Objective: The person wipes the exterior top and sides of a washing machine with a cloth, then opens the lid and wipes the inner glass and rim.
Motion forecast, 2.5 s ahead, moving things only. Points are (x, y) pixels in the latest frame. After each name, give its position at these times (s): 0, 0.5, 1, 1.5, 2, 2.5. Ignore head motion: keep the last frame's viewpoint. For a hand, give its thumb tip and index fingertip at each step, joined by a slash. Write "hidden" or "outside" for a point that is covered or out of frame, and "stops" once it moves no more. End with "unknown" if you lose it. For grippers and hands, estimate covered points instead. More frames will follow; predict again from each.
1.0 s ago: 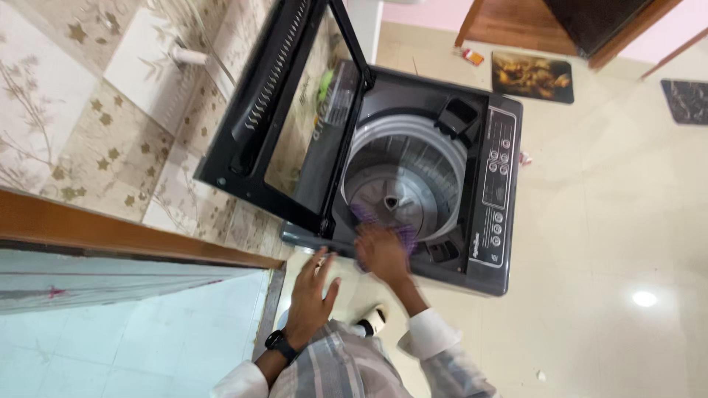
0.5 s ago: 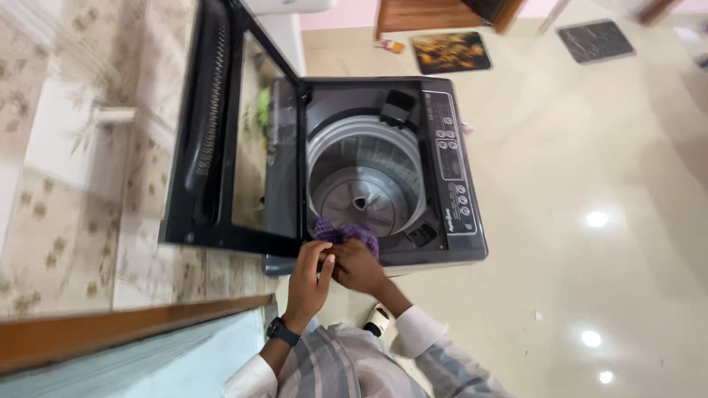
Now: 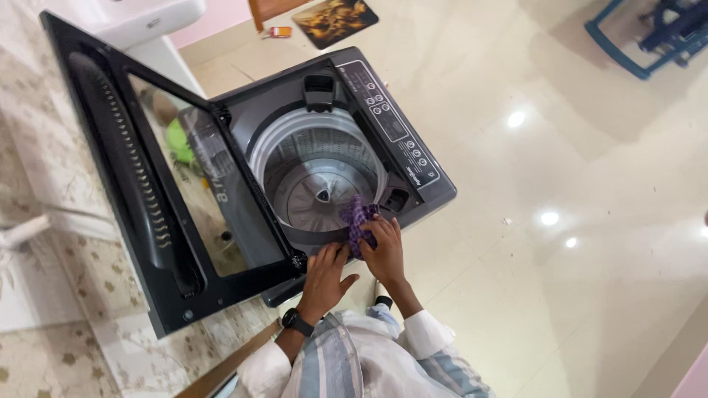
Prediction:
purple checkered cloth: (358, 224) (397, 257) (435, 239) (450, 248) (486, 205) (449, 162)
left hand: (358, 277)/(347, 245) (372, 241)/(372, 247) (423, 227)/(416, 215) (437, 247)/(435, 246) (479, 220)/(470, 198) (404, 151)/(397, 139)
right hand: (363, 241)/(364, 227) (425, 233)/(432, 224) (450, 243)/(438, 230) (475, 218)/(462, 215) (488, 238)/(481, 217) (423, 151)/(450, 126)

